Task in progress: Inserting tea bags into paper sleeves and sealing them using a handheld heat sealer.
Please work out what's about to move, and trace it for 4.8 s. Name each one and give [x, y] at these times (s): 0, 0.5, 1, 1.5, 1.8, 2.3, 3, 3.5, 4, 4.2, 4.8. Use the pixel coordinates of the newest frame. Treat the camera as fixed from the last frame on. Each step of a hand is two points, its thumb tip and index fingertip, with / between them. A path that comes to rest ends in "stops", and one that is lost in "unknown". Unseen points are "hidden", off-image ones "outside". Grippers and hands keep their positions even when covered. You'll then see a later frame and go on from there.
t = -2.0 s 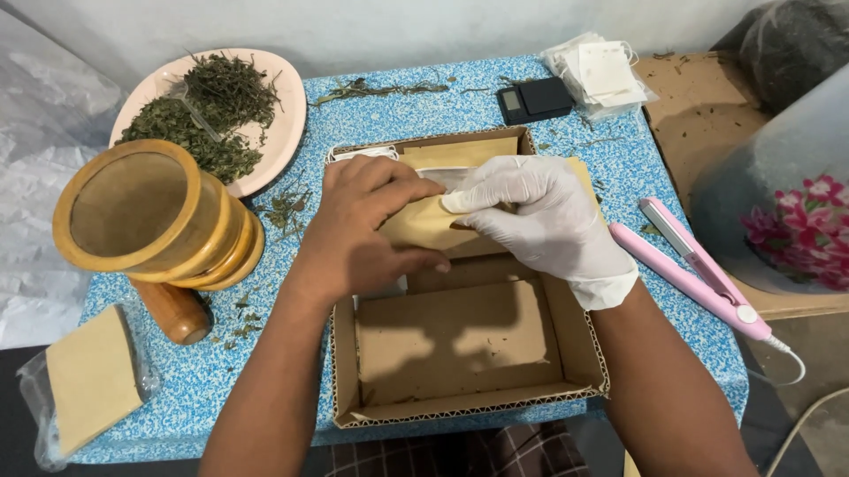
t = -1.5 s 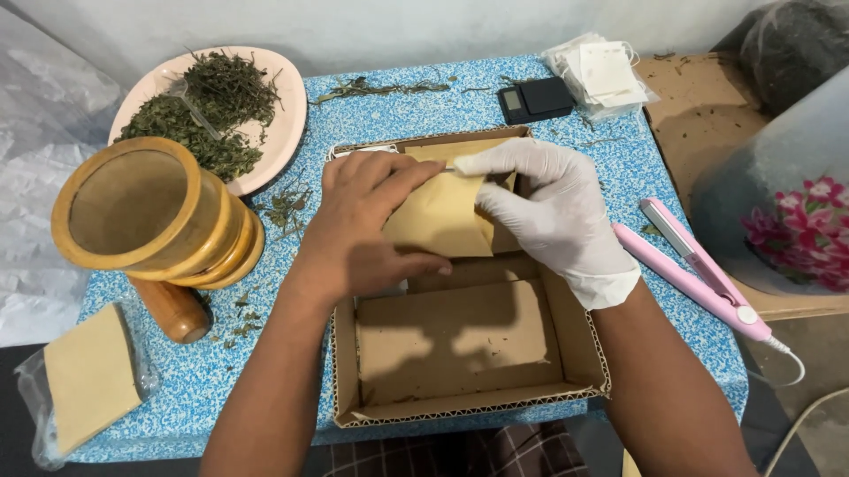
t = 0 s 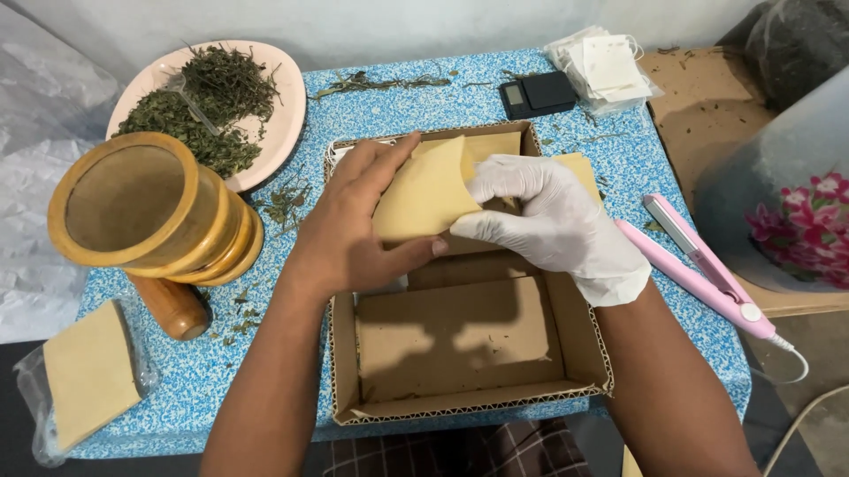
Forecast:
tan paper sleeve: [424, 192] [424, 192] [427, 196] [428, 197] [428, 196] [427, 207] [430, 210] [423, 192] [440, 202] [430, 189] [433, 190]
left hand: [445, 242]/[418, 133] [450, 247]/[427, 151] [452, 258]/[430, 154] [454, 257]/[429, 164] [456, 259]/[427, 159] [454, 271]/[431, 156] [446, 269]/[430, 167] [441, 254]/[423, 149] [444, 259]/[432, 168] [452, 242]/[422, 152] [447, 251]/[421, 157]
right hand: [452, 225]/[475, 229] [458, 226]/[454, 214] [456, 226]/[451, 210] [455, 215]/[464, 221] [465, 216]/[448, 194] [462, 224]/[442, 163] [463, 205]/[457, 167] [449, 211]/[480, 218] [463, 190]/[463, 189] [455, 211]/[457, 196] [445, 216]/[434, 213]

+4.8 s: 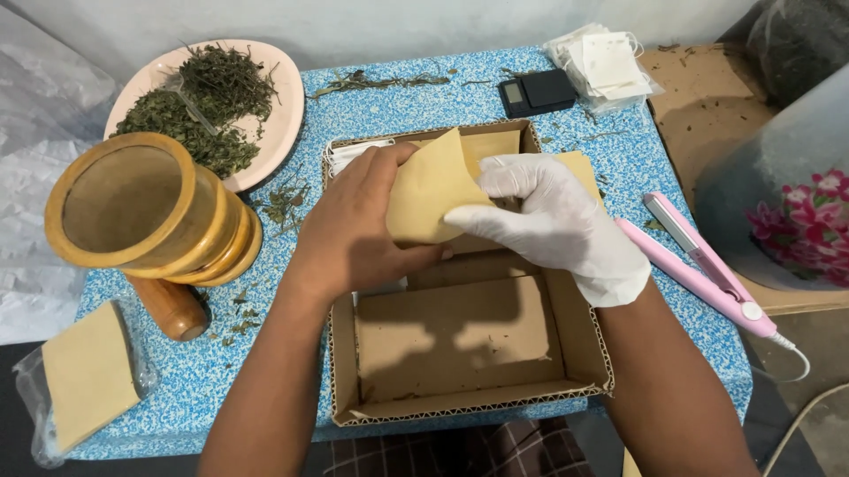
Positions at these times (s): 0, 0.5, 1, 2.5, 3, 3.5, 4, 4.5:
tan paper sleeve: [432, 189] [439, 190] [445, 198] [425, 207] [434, 215] [432, 207] [432, 217] [434, 219]
white tea bag: hidden hidden hidden [452, 180] [448, 174] [477, 121] [465, 148] [461, 148]
left hand: [446, 250]/[420, 156] [449, 250]/[421, 160] [460, 271]/[426, 137] [459, 247]/[413, 147] [467, 254]/[426, 165] [478, 245]/[419, 158] [471, 251]/[404, 142] [475, 253]/[410, 143]
right hand: [444, 215]/[433, 212] [435, 217]/[485, 238] [445, 211]/[528, 212] [472, 152]/[460, 134] [454, 178]/[465, 172] [503, 106]/[520, 113] [488, 121]/[506, 132] [478, 125]/[499, 136]

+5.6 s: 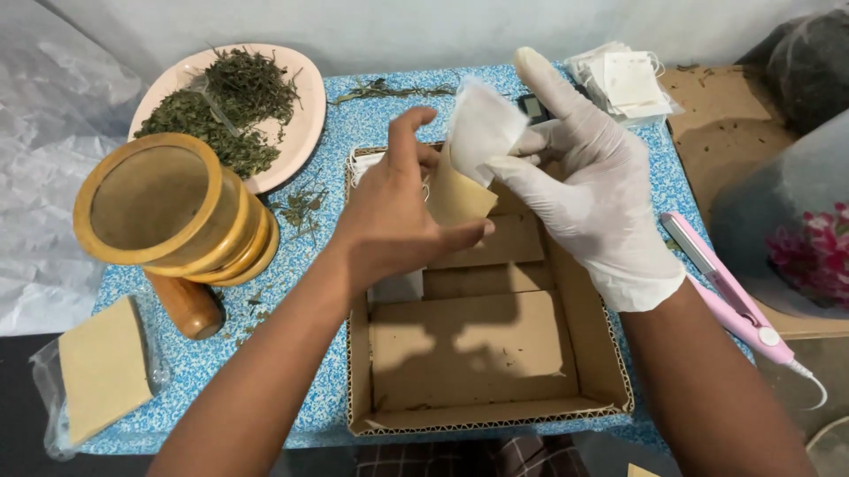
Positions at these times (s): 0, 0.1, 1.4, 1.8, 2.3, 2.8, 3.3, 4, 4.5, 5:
tan paper sleeve: [458, 197] [460, 196] [463, 196] [479, 172] [481, 173] [472, 176] [465, 179] [464, 185] [462, 181] [457, 178]
white tea bag: [483, 130] [481, 131] [487, 169] [529, 118] [535, 143] [521, 164] hidden hidden hidden hidden
left hand: [496, 231]/[429, 115] [495, 228]/[434, 122] [495, 240]/[439, 129] [501, 252]/[441, 128] [475, 237]/[454, 139] [474, 228]/[440, 140] [468, 228]/[433, 148] [468, 234]/[438, 156] [473, 228]/[429, 156] [477, 231]/[416, 173]
right hand: [490, 163]/[531, 60] [488, 161]/[529, 57] [475, 192]/[482, 111] [527, 136]/[554, 56] [492, 186]/[518, 71] [479, 188]/[515, 68] [468, 208]/[505, 73] [473, 206]/[495, 88] [461, 205]/[524, 61] [469, 193]/[520, 66]

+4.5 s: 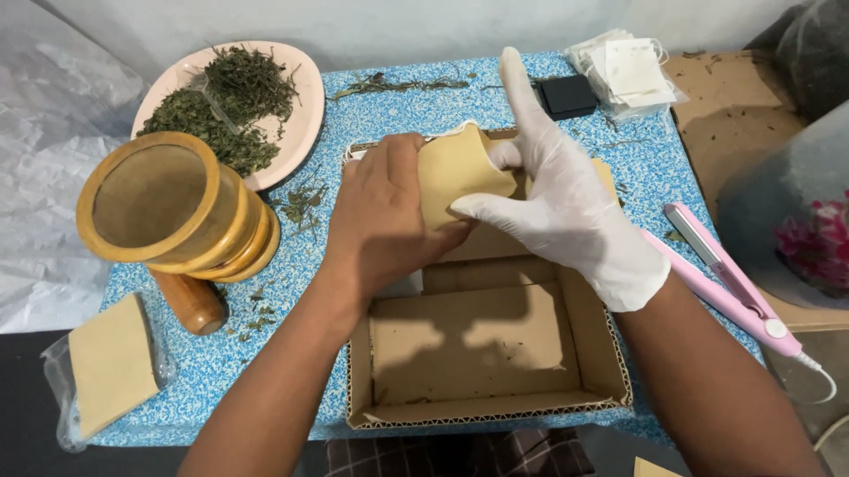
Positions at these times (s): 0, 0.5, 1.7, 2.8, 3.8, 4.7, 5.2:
tan paper sleeve: [458, 176] [453, 173] [448, 187] [445, 188] [473, 217] [469, 214] [463, 221]
left hand: [470, 223]/[425, 151] [474, 226]/[413, 169] [479, 238]/[432, 146] [481, 238]/[431, 143] [471, 218]/[433, 198] [451, 200]/[433, 184] [469, 221]/[455, 194]
right hand: [455, 200]/[517, 52] [465, 188]/[513, 57] [469, 184]/[500, 61] [481, 190]/[505, 70] [496, 196]/[485, 93] [490, 207]/[478, 111] [486, 211]/[467, 120]

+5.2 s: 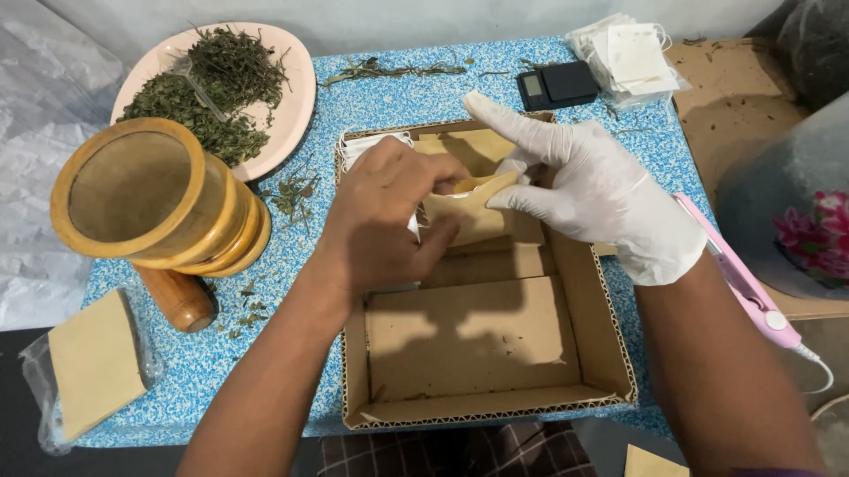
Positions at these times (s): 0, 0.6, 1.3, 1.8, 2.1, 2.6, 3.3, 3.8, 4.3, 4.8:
tan paper sleeve: [467, 212] [459, 213] [455, 207] [462, 204] [457, 204] [456, 208] [468, 206] [465, 197] [463, 180] [457, 171]
left hand: [474, 212]/[459, 183] [468, 216]/[459, 187] [476, 215]/[442, 171] [469, 211]/[430, 213] [476, 211]/[449, 181] [478, 228]/[463, 184] [471, 213]/[450, 184] [447, 191]/[444, 182] [447, 190]/[430, 150] [434, 182]/[432, 131]
right hand: [490, 201]/[471, 105] [486, 209]/[459, 108] [480, 207]/[461, 108] [479, 207]/[459, 111] [475, 205]/[462, 104] [480, 205]/[457, 111] [482, 198]/[469, 102] [482, 194]/[466, 105] [490, 174]/[479, 98] [489, 163]/[475, 118]

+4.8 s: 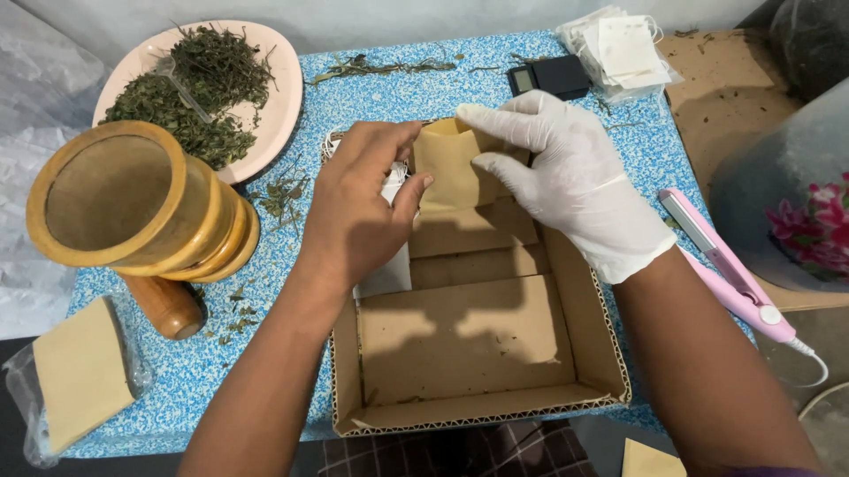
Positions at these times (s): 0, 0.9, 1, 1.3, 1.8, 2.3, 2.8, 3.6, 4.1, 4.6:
tan paper sleeve: [447, 168] [457, 174] [458, 170] [458, 163] [451, 159] [452, 156] [466, 147] stops
pink handheld heat sealer: [720, 270] [720, 270] [720, 270] [720, 270] [720, 270] [720, 270] [720, 270] [702, 247] [695, 250] [706, 217]
left hand: [424, 180]/[420, 129] [437, 195]/[422, 128] [434, 192]/[426, 131] [433, 191]/[422, 131] [432, 196]/[418, 126] [436, 200]/[419, 116] [458, 197]/[456, 126] [668, 237]/[694, 207] [664, 232]/[701, 208] [670, 217]/[696, 179]
right hand: [480, 160]/[464, 113] [492, 150]/[471, 126] [494, 144]/[472, 124] [495, 138]/[469, 118] [486, 150]/[470, 105] [483, 152]/[478, 99] [517, 174]/[510, 120] [710, 266]/[735, 215] [701, 287]/[724, 233] [719, 250]/[747, 195]

